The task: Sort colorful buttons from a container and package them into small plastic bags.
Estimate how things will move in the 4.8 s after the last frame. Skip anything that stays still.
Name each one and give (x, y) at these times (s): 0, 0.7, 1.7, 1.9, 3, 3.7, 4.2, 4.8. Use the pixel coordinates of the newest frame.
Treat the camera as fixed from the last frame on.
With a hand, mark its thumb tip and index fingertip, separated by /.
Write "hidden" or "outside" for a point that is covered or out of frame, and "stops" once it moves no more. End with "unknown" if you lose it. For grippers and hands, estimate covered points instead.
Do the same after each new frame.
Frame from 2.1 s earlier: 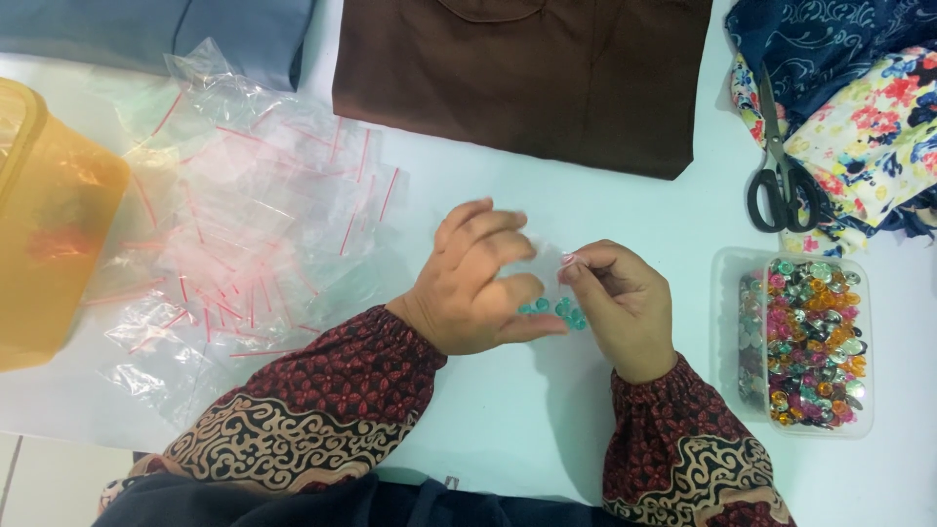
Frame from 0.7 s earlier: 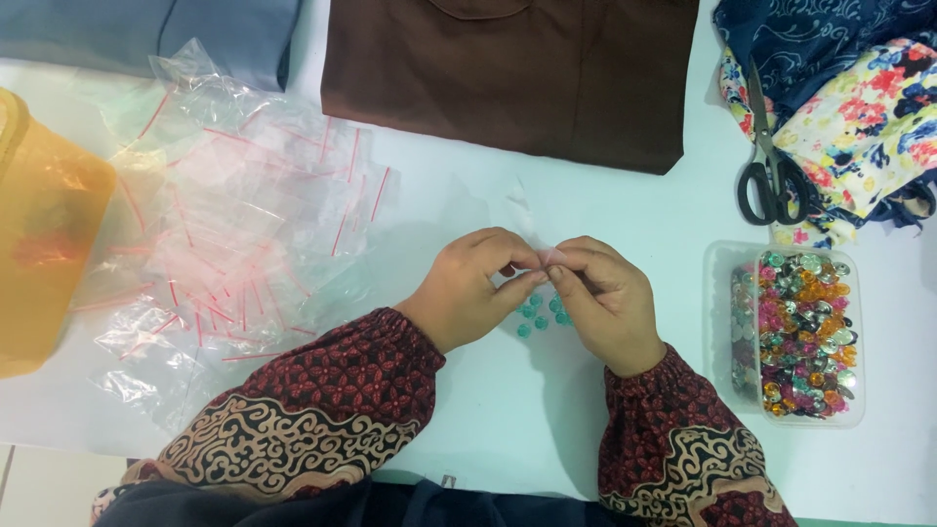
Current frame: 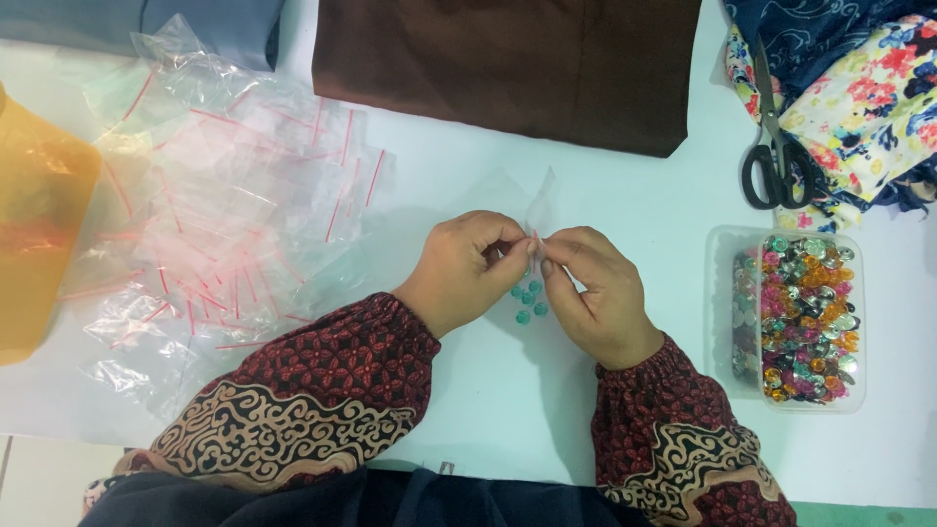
small clear zip bag with red seal: (533, 217) (534, 221) (551, 283) (550, 283) (508, 274) (523, 283) stops
teal button: (556, 302) (556, 302) (556, 302) (556, 302) (556, 302) (556, 302) (560, 299) (572, 277)
left hand: (529, 244)/(526, 253) (530, 248)/(525, 255) (551, 271)/(575, 241) (552, 274)/(566, 244) (520, 300)/(526, 244) (537, 330)/(543, 255) (533, 324)/(541, 248) (530, 327)/(540, 251)
right hand: (545, 257)/(532, 252) (543, 255)/(534, 256) (551, 267)/(556, 284) (555, 266)/(564, 279) (569, 302)/(565, 282) (576, 288)/(573, 275) (558, 308)/(552, 276) (567, 283)/(566, 272)

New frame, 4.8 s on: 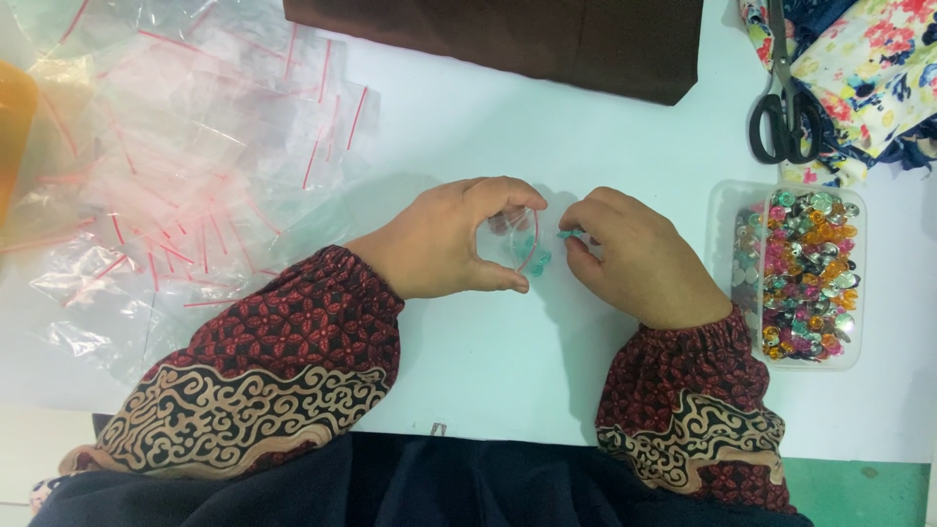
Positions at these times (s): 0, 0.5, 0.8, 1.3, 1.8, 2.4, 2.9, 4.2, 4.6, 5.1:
small clear zip bag with red seal: (514, 237) (518, 247) (464, 154) (505, 202) (515, 245) (505, 215) (505, 222) (493, 219) (504, 241) (506, 231)
teal button: (571, 234) (545, 243) hidden hidden hidden hidden hidden hidden hidden hidden
left hand: (526, 286)/(539, 204) (528, 295)/(547, 213) (511, 196)/(487, 127) (526, 255)/(519, 166) (534, 291)/(549, 213) (534, 265)/(530, 174) (524, 271)/(527, 186) (512, 271)/(521, 182) (518, 291)/(535, 211) (529, 268)/(526, 171)
right hand: (566, 241)/(564, 229) (545, 253)/(542, 250) (555, 257)/(560, 250) (544, 277)/(541, 266) (549, 255)/(547, 249) (531, 266)/(522, 251) (535, 260)/(541, 251) (509, 284)/(511, 266) (548, 251)/(553, 242) (537, 225)/(527, 219)

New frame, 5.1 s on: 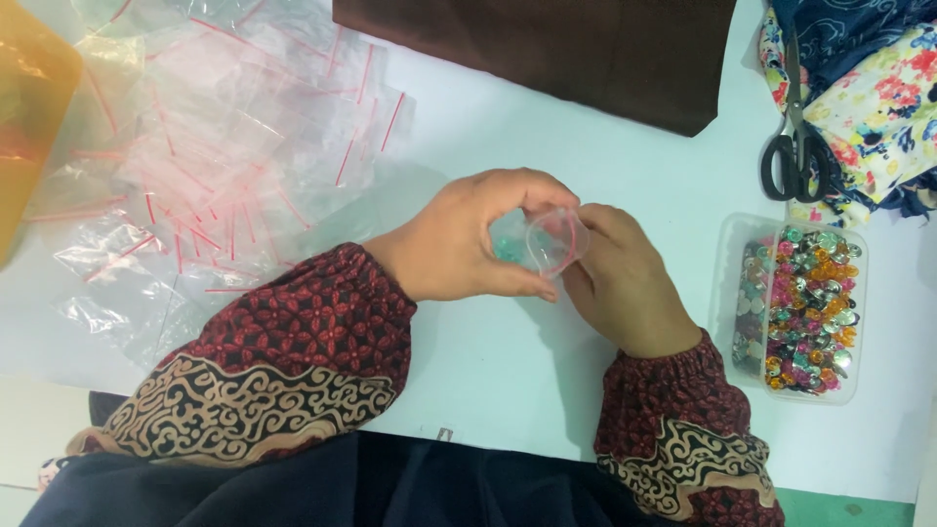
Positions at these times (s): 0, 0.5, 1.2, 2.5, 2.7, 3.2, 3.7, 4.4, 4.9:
small clear zip bag with red seal: (540, 240) (532, 223) (549, 230) (575, 207) (577, 212) (566, 205) (565, 219) (549, 236) (555, 239)
left hand: (560, 278)/(566, 184) (548, 267)/(555, 184) (576, 283)/(561, 196) (554, 245)/(557, 228) (560, 248)/(558, 226) (547, 222)/(551, 210) (545, 215)/(555, 211) (549, 219)/(556, 211) (552, 214)/(565, 217)
right hand: (566, 238)/(557, 231) (577, 242)/(574, 238) (518, 288)/(548, 245) (578, 231)/(574, 229) (565, 238)/(563, 236) (570, 233)/(564, 239) (568, 231)/(561, 238) (557, 237)/(557, 236) (579, 223)/(575, 224)

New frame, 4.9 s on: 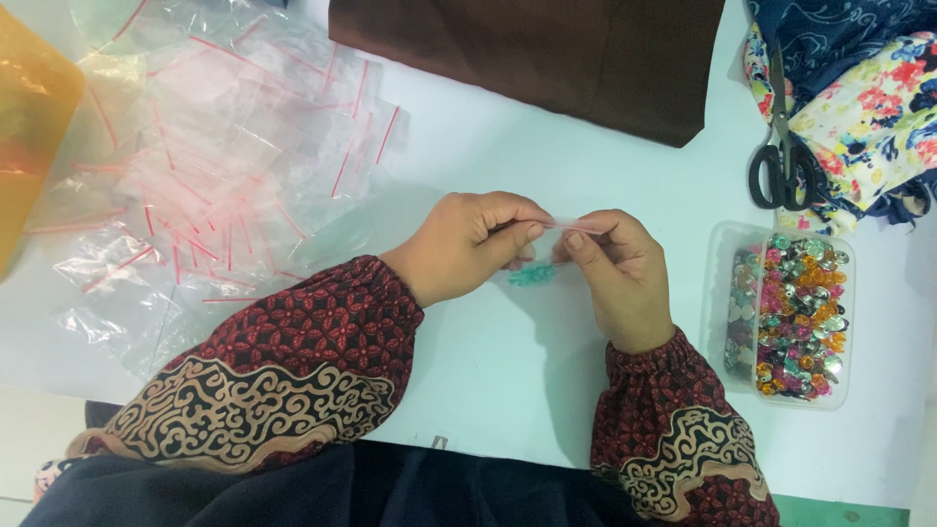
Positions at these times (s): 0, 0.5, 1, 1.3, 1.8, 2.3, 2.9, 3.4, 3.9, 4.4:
small clear zip bag with red seal: (545, 249) (551, 245) (546, 243) (539, 236) (555, 224) (519, 243) stops
left hand: (542, 225)/(554, 227) (534, 221)/(545, 225) (534, 223)/(536, 219) (529, 220)/(532, 211) (528, 229)/(534, 228) (494, 211)/(495, 175) (488, 279)/(497, 246) (483, 296)/(497, 254) (489, 296)/(494, 256) (491, 297)/(499, 251)
right hand: (569, 233)/(565, 234) (581, 234)/(580, 238) (579, 235)/(584, 237) (564, 239)/(570, 236) (545, 246)/(553, 245) (570, 230)/(589, 197) (518, 281)/(525, 253) (527, 317)/(524, 236) (529, 314)/(532, 227) (526, 306)/(533, 217)

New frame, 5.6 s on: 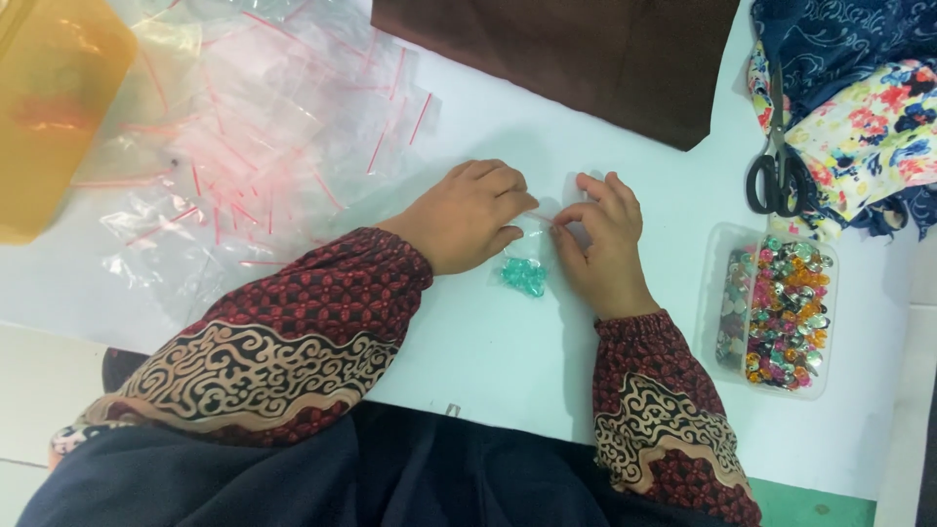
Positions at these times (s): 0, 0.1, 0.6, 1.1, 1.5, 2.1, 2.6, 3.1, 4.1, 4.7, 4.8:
small clear zip bag with red seal: (529, 255) (525, 259) (425, 408) (305, 452) (125, 467) outside outside outside hidden hidden hidden
left hand: (519, 235)/(525, 206) (521, 237)/(526, 207) (397, 421)/(402, 409) (236, 459)/(256, 455) (48, 498)/(74, 485) outside outside (280, 450)/(273, 436) (567, 280)/(566, 267) (611, 363)/(598, 366) (611, 427)/(581, 409)
right hand: (554, 228)/(560, 225) (552, 234)/(558, 235) (448, 402)/(444, 393) (332, 431)/(330, 426) (154, 448)/(156, 446) outside outside (309, 392)/(308, 393) (591, 252)/(591, 244) (589, 274)/(595, 258) (576, 283)/(586, 265)

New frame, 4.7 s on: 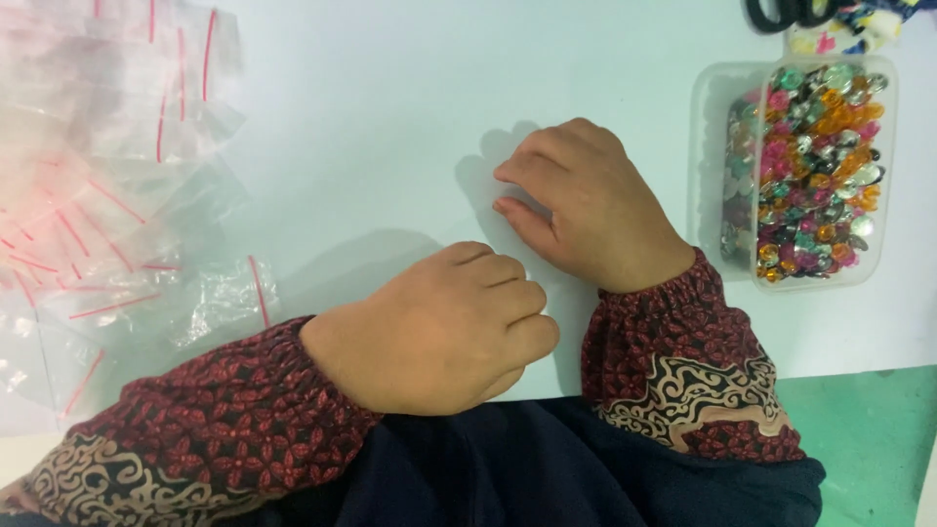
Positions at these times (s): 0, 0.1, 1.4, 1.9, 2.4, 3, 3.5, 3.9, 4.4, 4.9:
small clear zip bag with red seal: (190, 54) (190, 54) (190, 54) (190, 54) (190, 54) (263, 178) (268, 150) stops
left hand: (528, 337)/(512, 345) (548, 413)/(516, 388) (534, 325)/(506, 341) (472, 365)/(491, 360) (210, 196)/(160, 133) (217, 175)/(217, 168) (479, 339)/(484, 306) (757, 291)/(783, 246) (728, 276)/(756, 227) (720, 277)/(748, 231)
right hand: (501, 209)/(503, 186) (484, 228)/(489, 201) unknown

